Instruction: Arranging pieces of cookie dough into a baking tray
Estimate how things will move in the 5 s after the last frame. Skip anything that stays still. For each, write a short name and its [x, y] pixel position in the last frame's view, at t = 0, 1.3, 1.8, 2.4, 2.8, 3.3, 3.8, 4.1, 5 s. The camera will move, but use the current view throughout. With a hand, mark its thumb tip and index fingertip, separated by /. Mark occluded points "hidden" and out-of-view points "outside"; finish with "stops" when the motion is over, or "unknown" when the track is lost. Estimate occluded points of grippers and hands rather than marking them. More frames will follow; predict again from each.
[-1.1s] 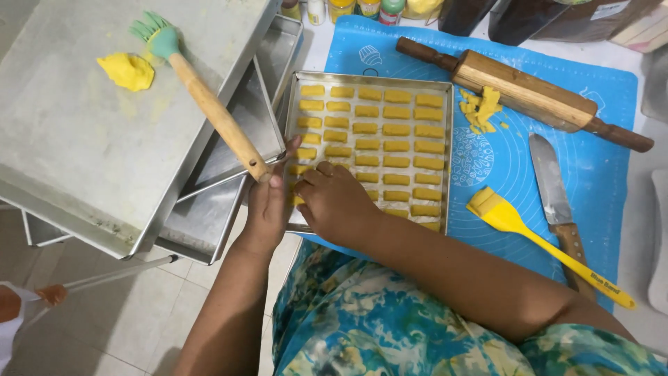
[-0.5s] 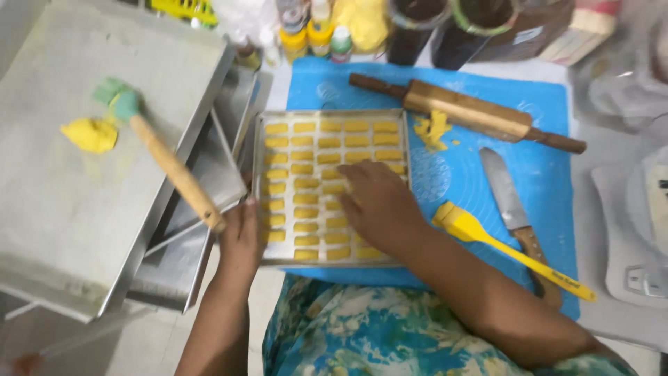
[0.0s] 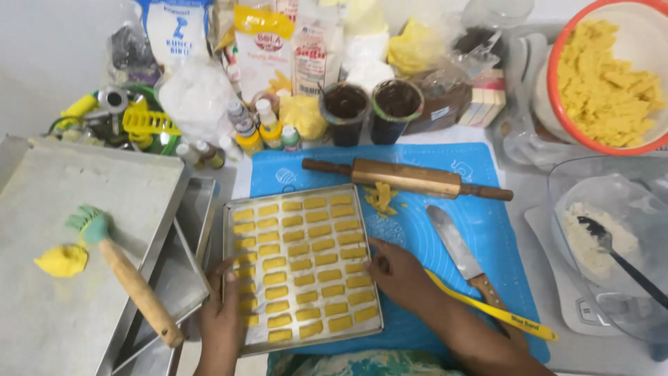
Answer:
small square baking tray with dough pieces: [303, 267] [306, 236] [298, 232] stops
small bunch of yellow dough pieces: [409, 275] [409, 275] [409, 275] [408, 276] [404, 274] [421, 253] [375, 246] [361, 248] [286, 287]
yellow dough stick: [416, 278] [416, 278] [416, 278] [420, 269] [423, 263] [427, 255] [381, 244] [369, 243] [305, 248]
left hand: [230, 274]/[232, 261] [267, 241]/[256, 226] [330, 254]/[328, 229] [371, 259]/[385, 237] [379, 264]/[389, 242] [393, 260]/[392, 234] [373, 244]/[374, 226] [360, 248]/[360, 228] [283, 286]/[282, 264]
right hand: [366, 262]/[364, 234] [411, 237]/[406, 218] [465, 264]/[453, 252] [414, 284]/[416, 255] [405, 280]/[402, 262] [417, 262]/[414, 239] [381, 267]/[379, 219] [372, 261]/[367, 229] [310, 259]/[307, 242]

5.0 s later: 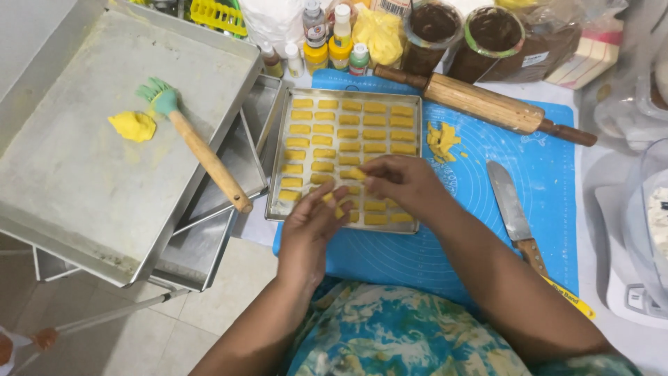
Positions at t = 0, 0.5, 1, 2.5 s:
small bunch of yellow dough pieces: [333, 205] [270, 247] [269, 244] [290, 210]
yellow dough stick: [357, 173] [318, 192] [284, 209] [293, 196]
left hand: [333, 201]/[332, 182] [266, 242]/[263, 232] [264, 239]/[260, 228] [278, 209]/[273, 199]
right hand: [362, 183]/[360, 167] [291, 209]/[284, 198] [291, 213]/[292, 218] [422, 197]/[425, 201]

